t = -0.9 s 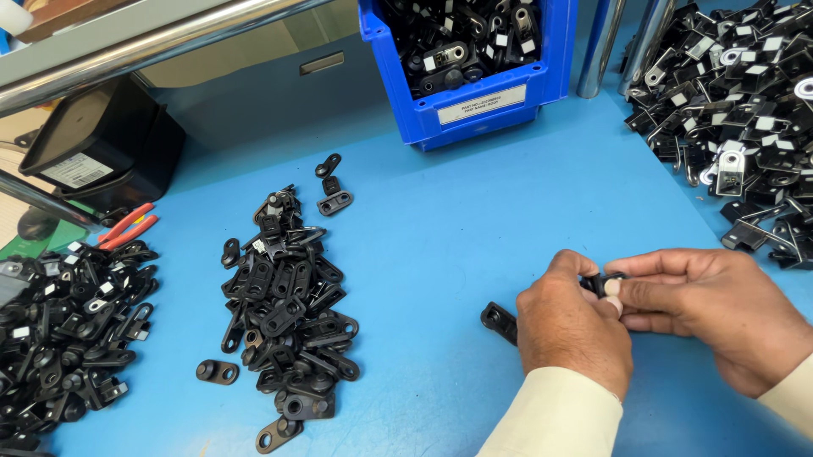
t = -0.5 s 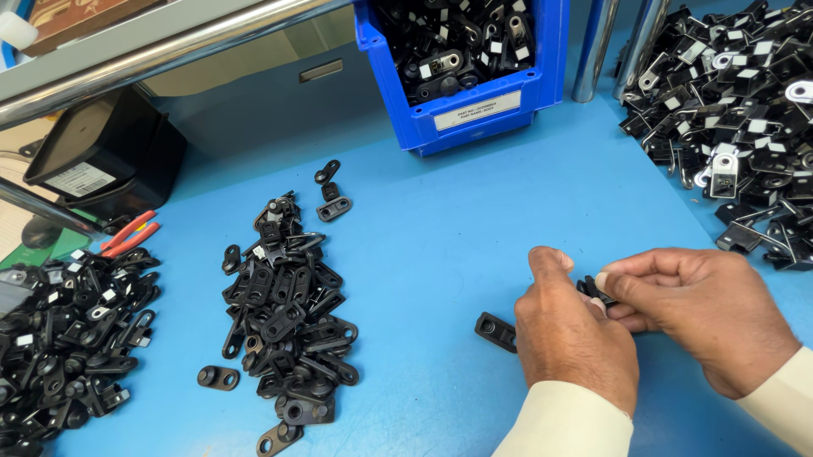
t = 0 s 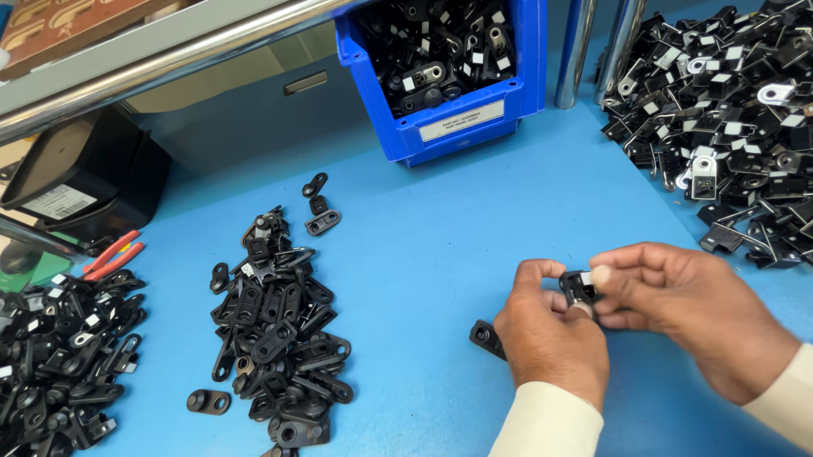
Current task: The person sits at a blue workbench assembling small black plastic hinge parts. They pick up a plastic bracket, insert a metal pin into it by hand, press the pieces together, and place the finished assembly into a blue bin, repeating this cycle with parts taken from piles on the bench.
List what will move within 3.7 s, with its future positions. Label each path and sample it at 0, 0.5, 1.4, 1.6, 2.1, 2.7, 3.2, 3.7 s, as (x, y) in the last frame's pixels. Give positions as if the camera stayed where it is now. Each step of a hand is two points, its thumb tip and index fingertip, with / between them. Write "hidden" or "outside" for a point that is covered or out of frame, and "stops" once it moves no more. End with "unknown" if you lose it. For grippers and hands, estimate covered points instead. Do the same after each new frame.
black hinge assembly with metal bracket and white pad: (578, 289) (610, 313) (620, 337) (617, 338) (617, 342) (603, 349) (610, 350) (615, 327)
left hand: (580, 313)/(567, 280) (624, 323)/(599, 288) (629, 354)/(602, 310) (620, 355)/(597, 309) (620, 356)/(600, 314) (607, 364)/(596, 327) (614, 361)/(606, 322) (616, 344)/(597, 309)
right hand: (604, 281)/(598, 280) (629, 295)/(631, 323) (638, 318)/(656, 358) (629, 314)/(657, 357) (637, 334)/(629, 353) (634, 337)/(629, 353) (641, 361)/(636, 347) (651, 335)/(632, 343)

